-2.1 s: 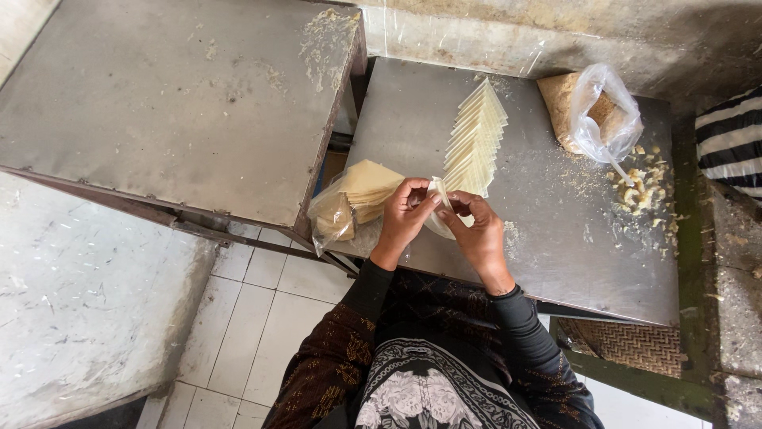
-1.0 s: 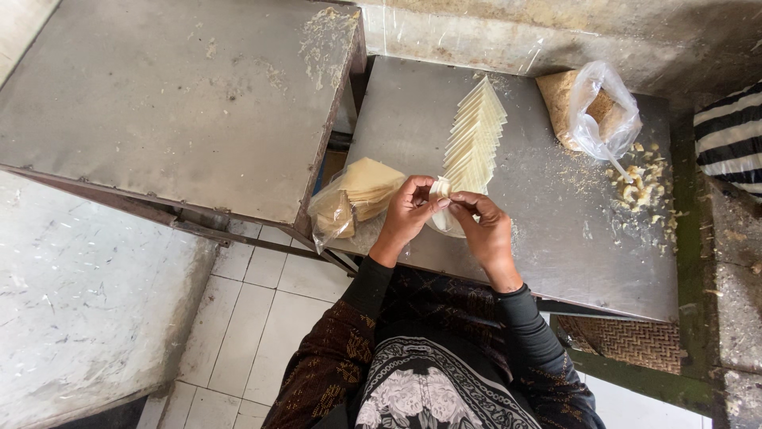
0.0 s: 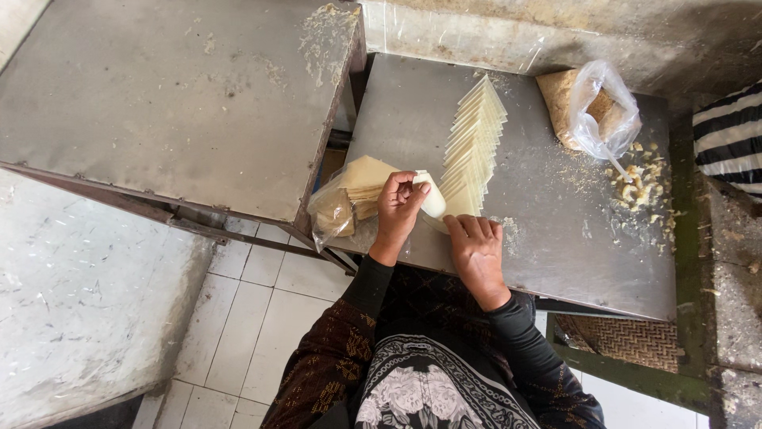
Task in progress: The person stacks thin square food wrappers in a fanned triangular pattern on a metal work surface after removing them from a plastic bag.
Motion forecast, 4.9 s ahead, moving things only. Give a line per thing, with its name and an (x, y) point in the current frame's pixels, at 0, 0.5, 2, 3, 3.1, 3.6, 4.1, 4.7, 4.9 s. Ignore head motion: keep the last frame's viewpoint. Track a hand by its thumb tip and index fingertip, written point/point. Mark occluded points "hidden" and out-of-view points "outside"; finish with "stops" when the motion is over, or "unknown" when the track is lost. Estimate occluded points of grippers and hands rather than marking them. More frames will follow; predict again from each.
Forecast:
thin pale food wrapper: hidden hidden (470, 203) (454, 216) (454, 217) (445, 229) stops
small bunch of pale wrappers: (430, 194) (430, 194) (436, 200) (432, 198) (433, 198) (441, 195) (443, 190) (447, 191) (450, 193)
left hand: (426, 187)/(419, 177) (425, 186)/(418, 177) (433, 191)/(429, 180) (429, 186)/(423, 178) (429, 186)/(423, 178) (430, 186)/(428, 178) (439, 193)/(440, 183) stops
right hand: (457, 234)/(447, 217) (450, 240)/(440, 222) (482, 203)/(485, 197) (451, 240)/(444, 223) (449, 239)/(444, 223) (444, 218)/(461, 198) (447, 204)/(454, 193) (453, 205)/(454, 196) (458, 203)/(454, 195)

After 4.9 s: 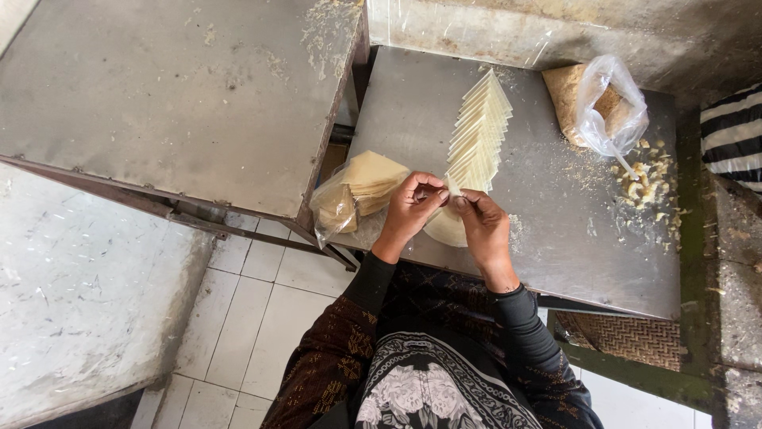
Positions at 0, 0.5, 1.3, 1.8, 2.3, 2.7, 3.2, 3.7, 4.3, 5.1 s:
thin pale food wrapper: hidden (454, 198) (475, 200) (451, 219) (451, 226) (449, 227) (449, 241) (449, 241) (449, 241) hidden
thin pale food wrapper: hidden hidden (435, 194) (432, 191) (432, 191) (432, 192) (449, 211) (457, 214) (461, 212) (454, 228)
left hand: (445, 193)/(440, 183) (447, 196)/(442, 183) (436, 189)/(431, 180) (431, 184)/(427, 176) (431, 184)/(426, 179) (431, 184)/(426, 178) (446, 202)/(444, 196) (453, 213)/(456, 206) (454, 212)/(455, 191) (435, 189)/(440, 180)
right hand: (459, 201)/(456, 193) (461, 204)/(459, 192) (493, 201)/(491, 193) (464, 237)/(455, 223) (447, 253)/(439, 238) (451, 246)/(445, 234) (490, 221)/(495, 205) (462, 227)/(480, 200) (483, 217)/(487, 206) (467, 225)/(469, 220)

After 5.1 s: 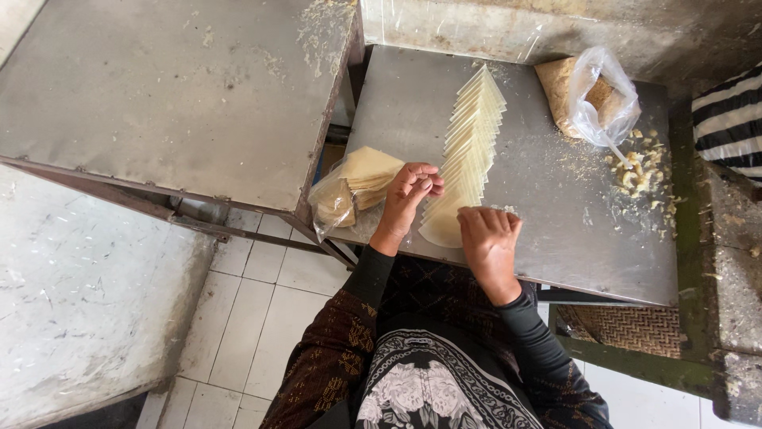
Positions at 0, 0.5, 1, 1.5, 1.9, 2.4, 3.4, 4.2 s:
right hand: (462, 215)/(465, 211) (451, 238)/(446, 226) (452, 243)/(446, 230) (444, 243)/(447, 226) (520, 241)/(521, 235) outside outside outside

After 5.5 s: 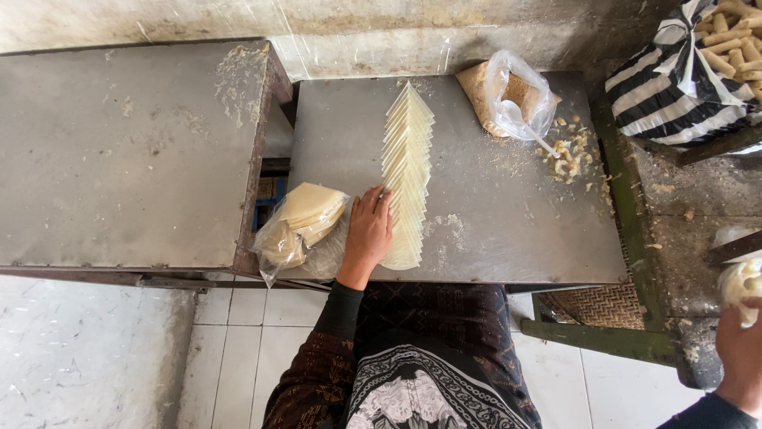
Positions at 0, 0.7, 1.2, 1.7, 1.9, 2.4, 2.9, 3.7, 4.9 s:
right hand: (730, 306)/(746, 309) (721, 288)/(743, 289) (710, 288)/(740, 294) (642, 290)/(635, 282) (486, 268)/(472, 250) (425, 243)/(399, 221) (429, 233)/(404, 213) (427, 236)/(395, 224) (436, 194)/(404, 182)

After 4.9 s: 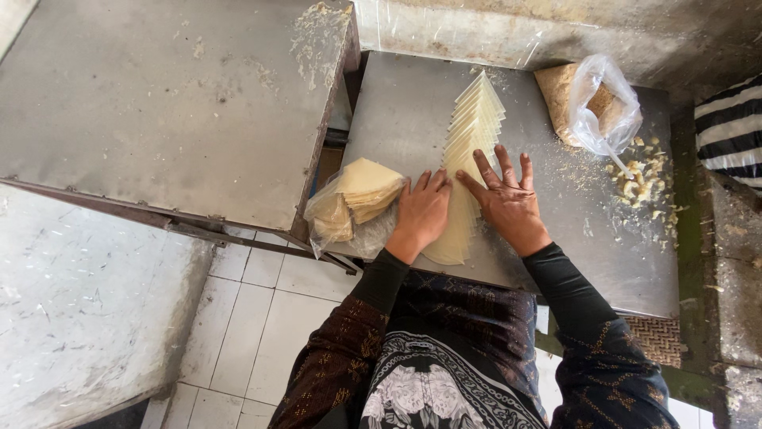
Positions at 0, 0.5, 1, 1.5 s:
left hand: (440, 201)/(446, 181) (446, 194)/(446, 172) (454, 163)/(455, 134) (450, 158)/(452, 134)
right hand: (492, 192)/(459, 174) (493, 187)/(462, 167) (492, 183)/(463, 164) (501, 170)/(477, 150)

